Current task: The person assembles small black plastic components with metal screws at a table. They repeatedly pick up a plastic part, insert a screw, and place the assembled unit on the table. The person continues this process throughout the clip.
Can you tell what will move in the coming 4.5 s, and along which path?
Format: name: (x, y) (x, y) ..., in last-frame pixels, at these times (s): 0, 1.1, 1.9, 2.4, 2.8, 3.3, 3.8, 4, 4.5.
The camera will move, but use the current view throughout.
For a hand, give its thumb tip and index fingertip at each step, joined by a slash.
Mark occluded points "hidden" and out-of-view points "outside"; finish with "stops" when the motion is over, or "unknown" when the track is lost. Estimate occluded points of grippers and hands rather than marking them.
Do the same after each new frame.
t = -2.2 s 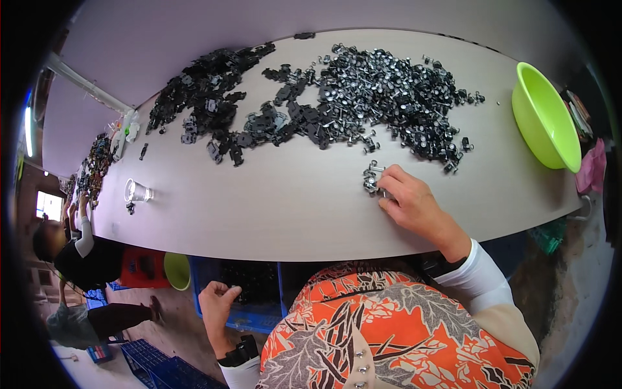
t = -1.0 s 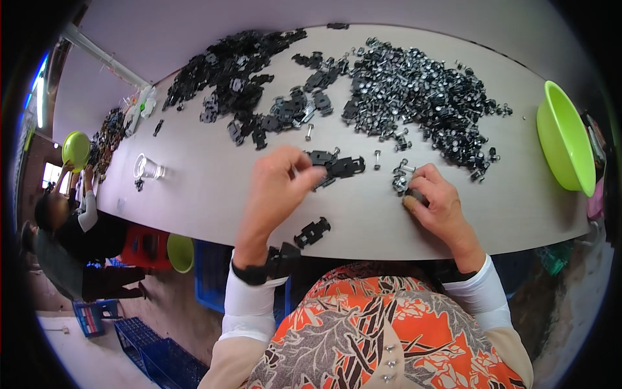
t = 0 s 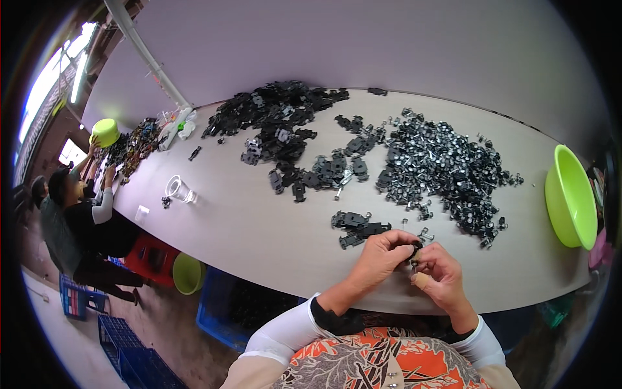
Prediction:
black plastic toy car chassis: (412, 252) (409, 278) (429, 218) (427, 220) (433, 215) (432, 222) (432, 229) stops
metal axle with small wheels: (413, 266) (412, 277) (437, 217) hidden hidden hidden hidden hidden hidden
metal axle with small wheels: hidden hidden (477, 242) (439, 219) (436, 217) (431, 225) (433, 232) hidden hidden
left hand: (414, 247)/(419, 238) (410, 266)/(409, 268) (430, 209)/(430, 210) (424, 220)/(428, 216) (422, 207)/(431, 213) (425, 213)/(424, 223) (427, 221)/(426, 231) (427, 221)/(427, 232) (428, 229)/(421, 224)
right hand: (413, 279)/(417, 265) (408, 286)/(412, 273) (476, 246)/(479, 242) (442, 219)/(444, 214) (443, 219)/(443, 217) (440, 232)/(436, 229) (435, 241)/(439, 241) (436, 242)/(437, 242) (432, 239)/(430, 220)

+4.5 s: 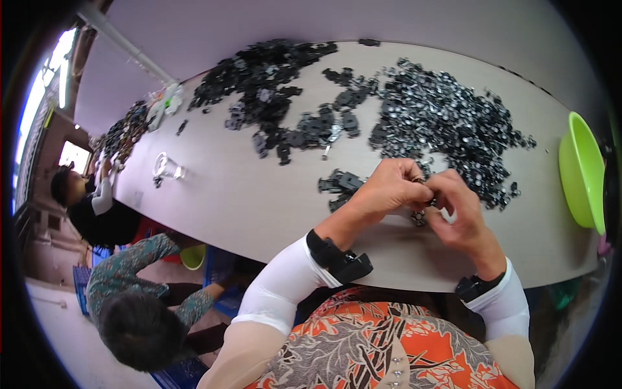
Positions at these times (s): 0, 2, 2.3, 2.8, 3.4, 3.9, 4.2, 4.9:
black plastic toy car chassis: (427, 195) (235, 220) stops
black plastic toy car chassis: hidden (380, 179) (395, 173) (383, 166) (393, 175) (405, 187) (410, 195) (405, 189)
metal axle with small wheels: hidden hidden hidden hidden hidden (442, 196) (424, 198) (415, 192)
left hand: (425, 191)/(417, 185) (381, 170)/(388, 158) (387, 179)/(396, 160) (385, 164)/(381, 161) (394, 181)/(394, 170) (402, 194)/(403, 183) (406, 199)/(408, 189) (405, 194)/(402, 185)
right hand: (431, 203)/(426, 180) (434, 200)/(429, 196) (422, 217)/(417, 215) (417, 219)/(417, 217) (425, 214)/(429, 201) (434, 197)/(437, 189) (429, 201)/(427, 191) (425, 200)/(422, 190)

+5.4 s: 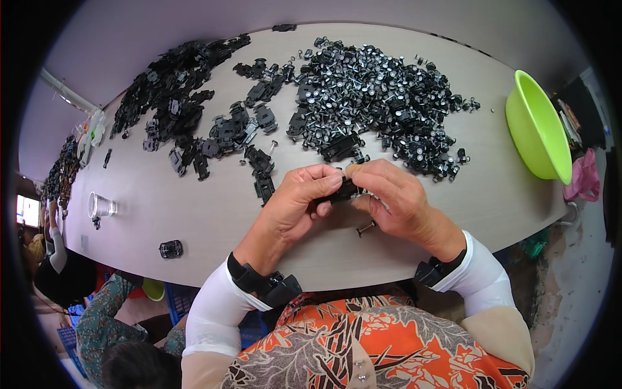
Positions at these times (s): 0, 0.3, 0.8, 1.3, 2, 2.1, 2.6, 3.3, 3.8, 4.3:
black plastic toy car chassis: (341, 190) (346, 193) (335, 182) (340, 186) (338, 174) (336, 171) (339, 174) (357, 187) (349, 185) (348, 194)
metal axle with small wheels: (353, 187) (354, 194) (344, 181) (349, 185) (349, 173) (346, 170) (347, 175) hidden hidden hidden
metal axle with small wheels: hidden hidden hidden hidden hidden hidden (359, 214) (378, 194) (355, 184) hidden
left hand: (339, 175)/(340, 180) (340, 179)/(340, 183) (332, 169)/(332, 174) (338, 172)/(337, 175) (335, 171)/(337, 164) (329, 166)/(333, 161) (331, 164)/(334, 160) (342, 175)/(356, 174) (335, 180)/(332, 187) (340, 191)/(339, 195)
right hand: (357, 201)/(350, 175) (349, 210)/(344, 172) (386, 152)/(378, 149) (385, 199)/(377, 189) (373, 185)/(373, 178) (372, 241)/(368, 230) (362, 220)/(358, 213) (380, 194)/(381, 192) (361, 183)/(361, 183) (361, 197)/(362, 202)

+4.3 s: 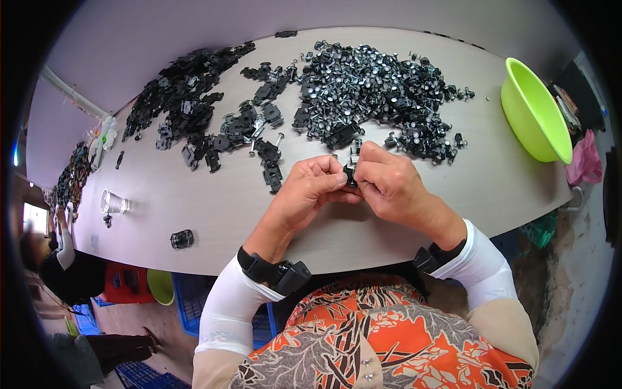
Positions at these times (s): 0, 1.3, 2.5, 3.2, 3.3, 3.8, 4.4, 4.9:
black plastic toy car chassis: (350, 176) (195, 268) (193, 302) (231, 316) (232, 317) hidden hidden hidden
left hand: (343, 173)/(342, 178) (178, 276)/(177, 279) (186, 303)/(182, 301) (222, 314)/(223, 313) (224, 313)/(225, 312) (156, 281)/(157, 279) (331, 162)/(320, 159) (341, 142)/(337, 136)
right hand: (363, 179)/(364, 182) (376, 306)/(366, 300) (357, 286)/(359, 284) (376, 257)/(370, 242) (374, 294)/(366, 284) (405, 305)/(401, 295) (356, 180)/(363, 170) (375, 154)/(370, 135)

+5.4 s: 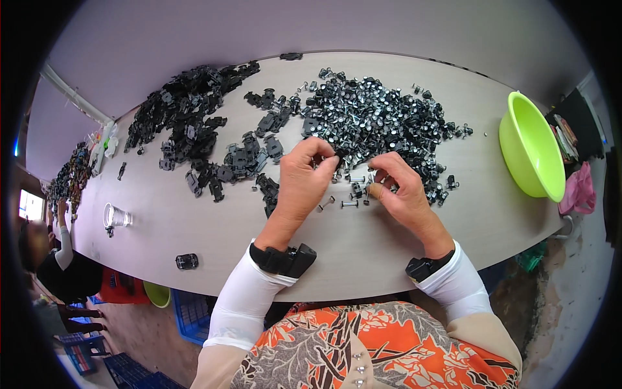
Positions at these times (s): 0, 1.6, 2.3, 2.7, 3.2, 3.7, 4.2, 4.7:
black plastic toy car chassis: (328, 160) (342, 215) (329, 190) (327, 185) (332, 191) (334, 193) (336, 202) (254, 233)
metal axle with small wheels: (373, 179) (354, 215) (337, 189) (334, 185) hidden hidden hidden hidden
metal axle with small wheels: hidden hidden (357, 197) (350, 188) (346, 193) (339, 193) hidden hidden
left hand: (334, 159)/(331, 156) (341, 198)/(345, 206) (323, 183)/(325, 178) (318, 177)/(325, 174) (321, 177)/(335, 180) (325, 182)/(334, 190) (333, 188)/(333, 200) (260, 231)/(243, 231)
right hand: (371, 187)/(370, 165) (353, 227)/(358, 216) (369, 202)/(363, 195) (353, 188)/(358, 186) (355, 187)/(350, 183) (349, 200)/(344, 197) (347, 201)/(343, 200) (360, 185)/(352, 174)

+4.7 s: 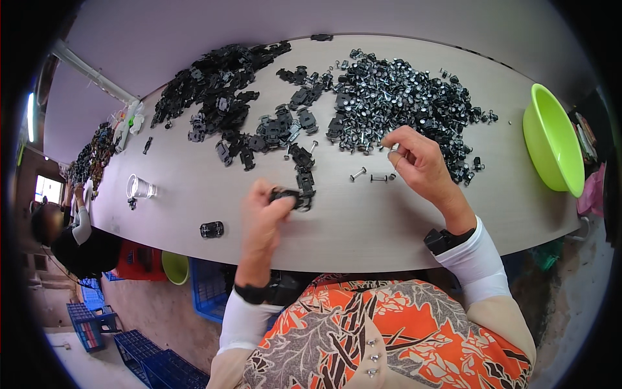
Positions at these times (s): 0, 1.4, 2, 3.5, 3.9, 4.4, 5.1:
black plastic toy car chassis: (286, 198) (227, 233) stops
black plastic toy car chassis: (306, 185) (341, 155) (352, 183) (360, 184) (364, 181) (367, 182) (283, 207)
metal axle with small wheels: (388, 148) (368, 153) (364, 174) (369, 185) hidden hidden hidden
metal axle with small wheels: hidden hidden hidden (406, 158) (369, 181) (371, 182) hidden
left hand: (291, 198)/(274, 197) (347, 164)/(347, 152) (357, 181)/(363, 175) (357, 172)/(362, 172) (351, 166)/(374, 172) (361, 173)/(360, 184) (286, 205)/(276, 203)
right hand: (392, 157)/(384, 146) (372, 167)/(370, 152) (365, 186)/(366, 179) (416, 162)/(413, 162) (377, 183)/(372, 177) (380, 190)/(378, 187) (415, 155)/(412, 153)

